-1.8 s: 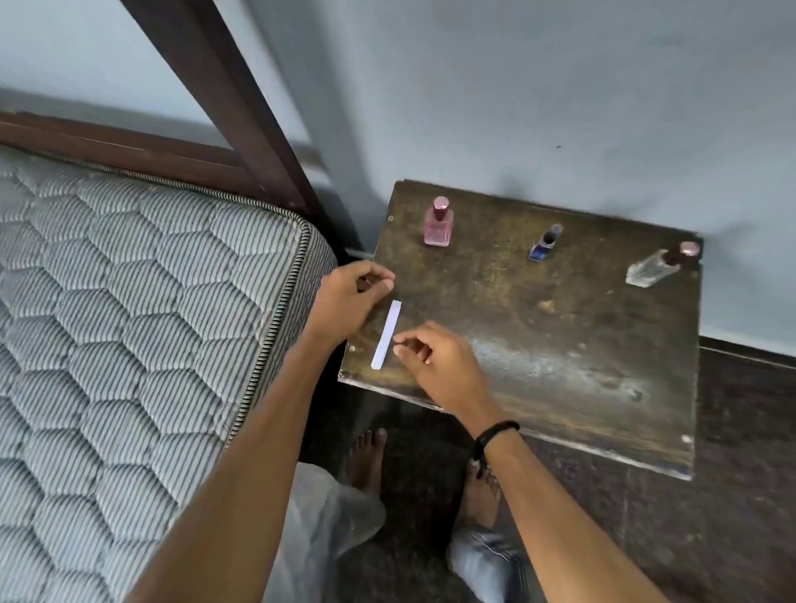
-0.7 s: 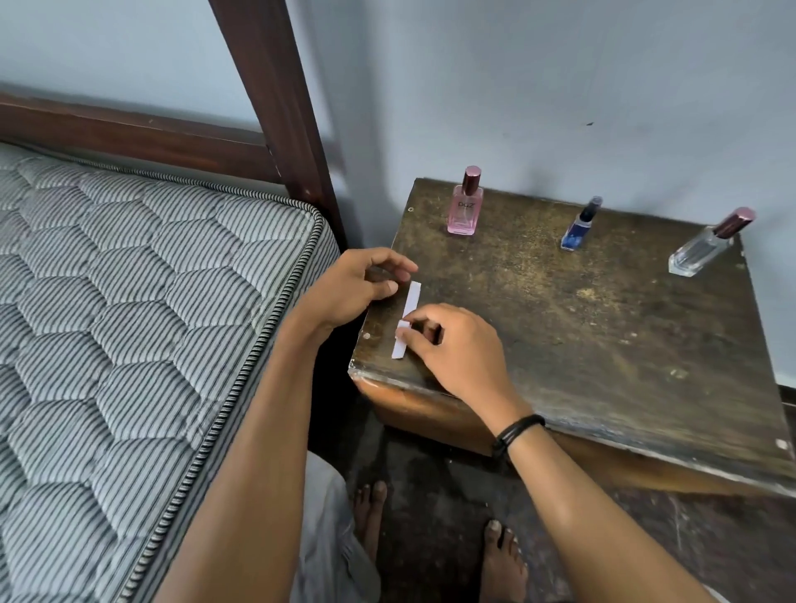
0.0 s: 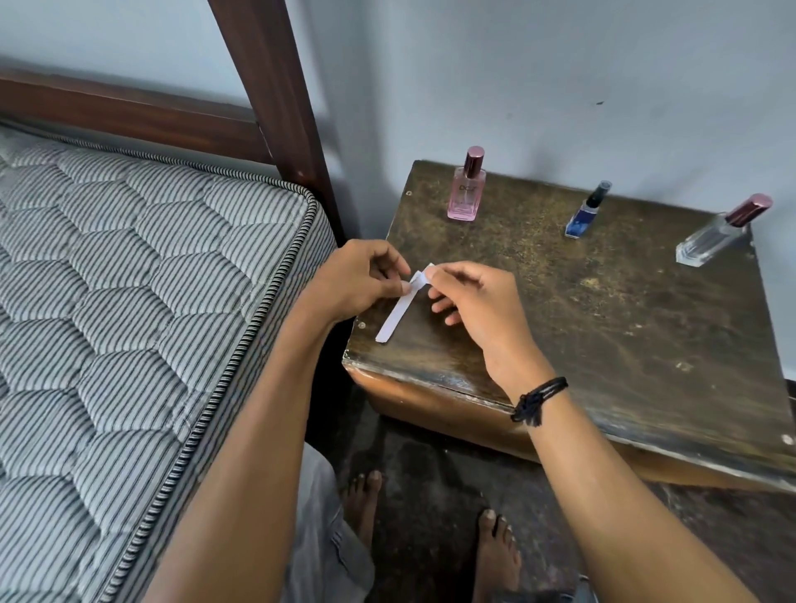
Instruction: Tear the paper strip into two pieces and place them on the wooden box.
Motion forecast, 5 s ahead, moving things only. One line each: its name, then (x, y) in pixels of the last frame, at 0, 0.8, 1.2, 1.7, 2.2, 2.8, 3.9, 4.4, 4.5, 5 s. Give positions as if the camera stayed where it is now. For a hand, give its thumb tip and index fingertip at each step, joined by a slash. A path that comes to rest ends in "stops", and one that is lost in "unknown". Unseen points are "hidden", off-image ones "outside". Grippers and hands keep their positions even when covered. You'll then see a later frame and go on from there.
white paper strip: (405, 300) (427, 272) (433, 271) (464, 247) (466, 280) (460, 301) stops
white paper strip: (396, 313) (396, 313) (401, 314) (401, 314) (401, 309) (393, 330) stops
left hand: (410, 291)/(404, 277) (410, 291)/(421, 281) (405, 284)/(421, 276) (404, 282)/(420, 277) (405, 284)/(416, 277) (461, 294)/(467, 275) (453, 282)/(467, 273) (452, 283)/(468, 272) (452, 283)/(468, 272) (458, 289)/(466, 271)
right hand: (431, 270)/(428, 276) (449, 261)/(449, 255) (460, 257)/(456, 255) (477, 249)/(474, 244) (468, 284)/(462, 289) (449, 300)/(465, 299) (488, 332)/(463, 301) (450, 324)/(453, 325) (448, 325)/(450, 325) (465, 311)/(459, 314)

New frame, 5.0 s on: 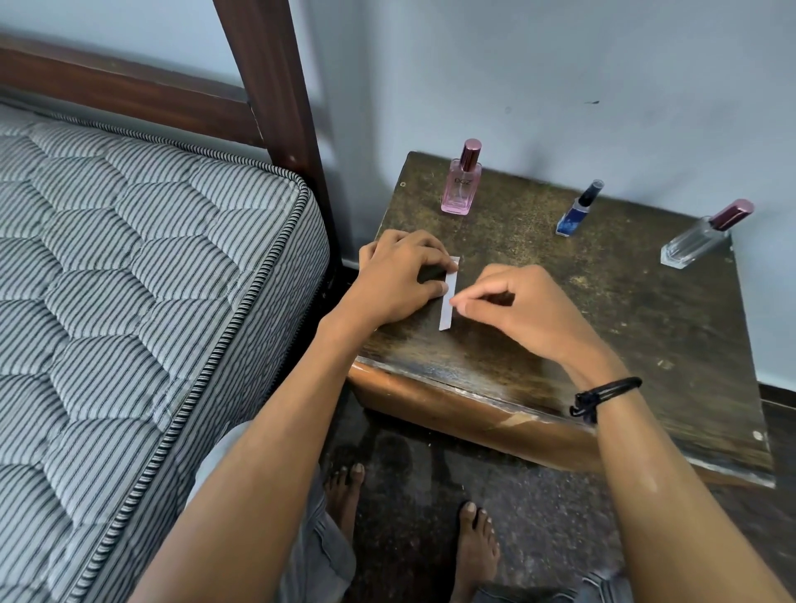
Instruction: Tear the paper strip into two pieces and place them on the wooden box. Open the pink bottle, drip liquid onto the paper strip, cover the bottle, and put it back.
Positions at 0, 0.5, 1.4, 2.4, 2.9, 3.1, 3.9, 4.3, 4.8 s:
pink perfume bottle: (460, 188) (460, 188) (498, 249) (530, 319) (603, 296) (623, 289) (634, 275) (512, 314) (503, 316)
pink metallic bottle cap: (470, 154) (470, 154) (514, 213) (491, 228) (514, 287) (541, 310) (556, 319) stops
left hand: (450, 282)/(459, 264) (443, 264)/(447, 252) (450, 240)/(453, 228) (487, 238)/(486, 228) (514, 302)/(513, 284) (536, 326)/(535, 307) (505, 287)/(516, 254) (450, 304)/(454, 256) (443, 325)/(457, 274)
right hand: (458, 304)/(451, 306) (478, 216)/(491, 186) (490, 245)/(505, 241) (511, 314)/(536, 308) (583, 271)/(611, 279) (606, 263)/(631, 270) (612, 250)/(643, 252) (487, 268)/(499, 281) (509, 261)/(475, 275)

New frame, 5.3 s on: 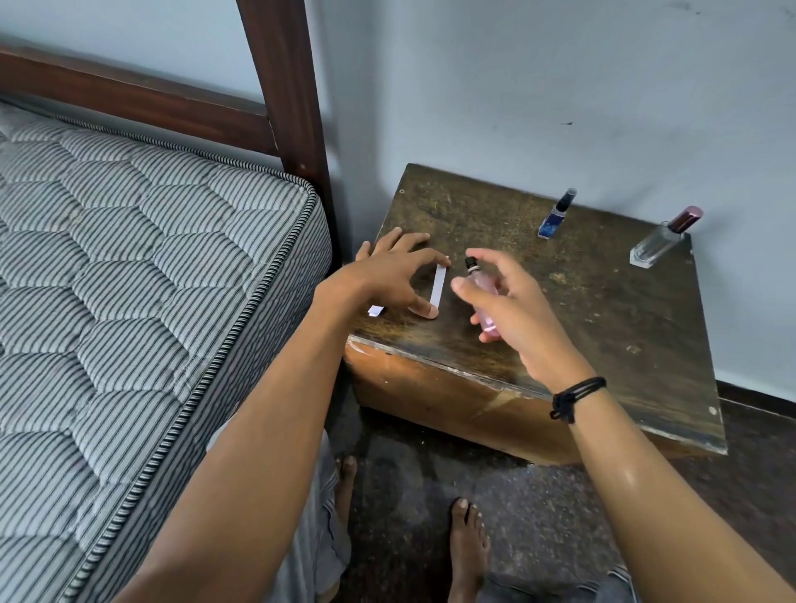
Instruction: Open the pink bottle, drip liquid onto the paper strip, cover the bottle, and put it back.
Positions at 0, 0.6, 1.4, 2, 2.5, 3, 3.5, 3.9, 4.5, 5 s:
pink perfume bottle: (485, 302) (462, 298) (459, 298) (457, 298) (456, 299) (456, 298) (463, 289) (458, 292) (455, 292) (475, 279)
right hand: (457, 277)/(465, 250) (443, 300)/(440, 268) (438, 299)/(438, 271) (437, 300)/(439, 274) (437, 302)/(440, 277) (437, 300)/(440, 277) (443, 290)/(442, 265) (439, 294)/(440, 267) (435, 298)/(440, 271) (453, 283)/(449, 257)

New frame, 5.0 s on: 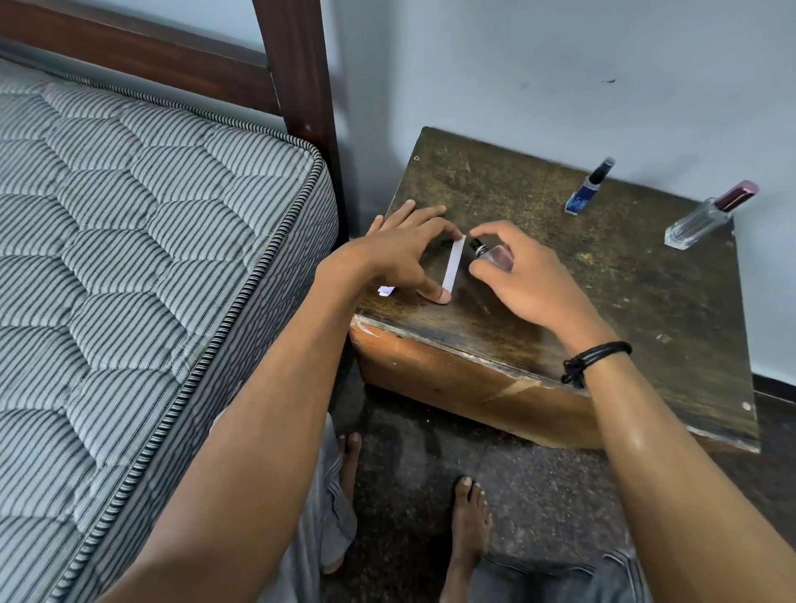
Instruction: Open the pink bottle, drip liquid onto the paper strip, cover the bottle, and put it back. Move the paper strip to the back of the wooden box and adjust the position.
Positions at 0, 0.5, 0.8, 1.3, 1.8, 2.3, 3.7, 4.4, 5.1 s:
pink perfume bottle: (496, 257) (530, 241) (522, 247) (520, 264) (521, 262) (520, 261) (522, 270) (522, 271) (580, 283)
pink metallic bottle cap: (562, 293) (562, 293) (562, 293) (562, 293) (562, 293) (562, 293) (545, 243) (544, 246) (609, 258)
left hand: (445, 302)/(460, 237) (440, 271)/(448, 229) (428, 215)/(432, 197) (474, 256)/(483, 233) (516, 287)/(512, 249) (531, 287)/(500, 256) (520, 294)/(508, 265) (517, 297)/(518, 264) (448, 220)/(459, 209)
right hand: (471, 261)/(468, 233) (522, 209)/(518, 201) (526, 237)/(532, 211) (524, 273)/(523, 235) (530, 275)/(528, 232) (558, 298)/(561, 263) (528, 257)/(536, 236) (522, 280)/(534, 257) (582, 290)/(594, 270)

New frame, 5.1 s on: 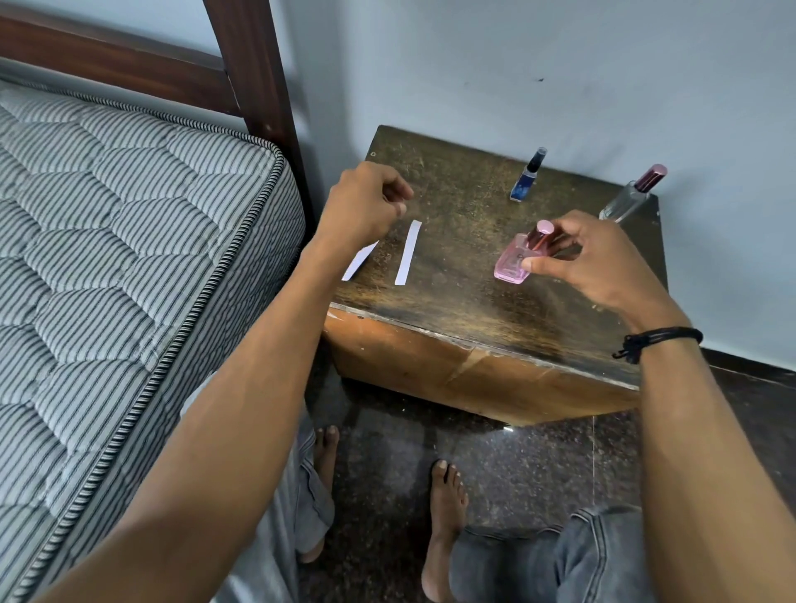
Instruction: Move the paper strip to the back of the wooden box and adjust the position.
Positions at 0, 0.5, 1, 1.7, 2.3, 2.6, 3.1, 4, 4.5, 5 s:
white paper strip: (408, 252) (408, 252) (401, 244) (389, 225) (404, 165) (406, 168) (408, 175) (407, 180) stops
left hand: (400, 208)/(410, 198) (421, 218)/(422, 217) (416, 210)/(417, 212) (404, 189)/(408, 188) (418, 146)/(419, 145) (414, 157)/(416, 152) (414, 161)/(416, 156) (417, 164)/(415, 158) (405, 144)/(403, 146) (374, 184)/(376, 182)
right hand: (521, 266)/(529, 246) (572, 229)/(594, 183) (424, 275)/(427, 275) (401, 261)/(400, 265) (406, 205)/(405, 225) (411, 201)/(411, 215) (414, 205)/(408, 201) (408, 207)/(403, 202) (415, 203)/(405, 193) (419, 259)/(411, 251)

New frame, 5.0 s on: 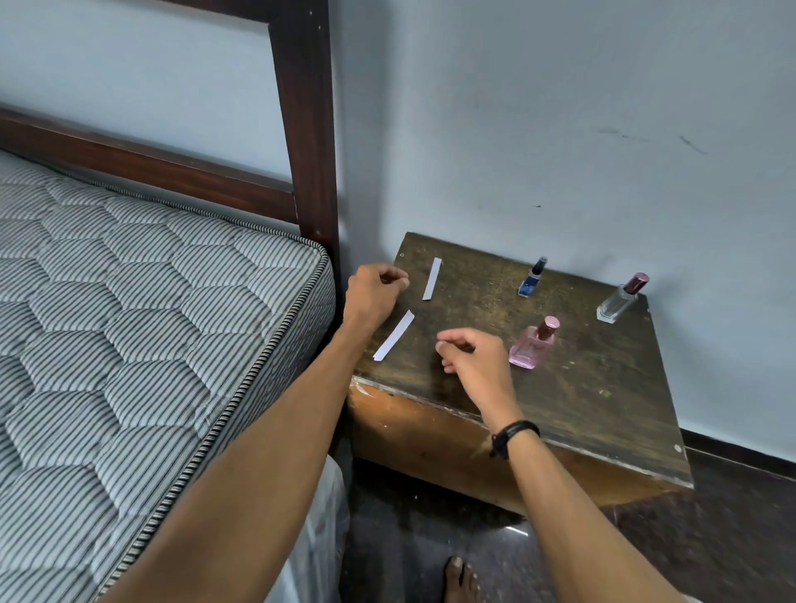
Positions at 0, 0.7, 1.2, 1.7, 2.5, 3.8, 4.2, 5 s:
pink perfume bottle: (531, 348) (531, 348) (520, 335) (461, 266) (443, 248) (442, 251) stops
pink metallic bottle cap: (549, 327) (549, 327) (534, 313) (473, 243) (450, 224) stops
left hand: (405, 281)/(407, 279) (513, 361)/(510, 342) (505, 344)/(502, 326) (447, 276)/(448, 261) (432, 257)/(431, 243) (432, 259)/(430, 245) (431, 262)/(426, 244) (405, 326)/(403, 313)
right hand: (443, 344)/(437, 337) (547, 364)/(562, 340) (524, 341)/(532, 318) (468, 269)/(475, 254) (451, 247)/(454, 237) (448, 250)/(453, 240) (450, 257)/(464, 242) (428, 354)/(433, 342)

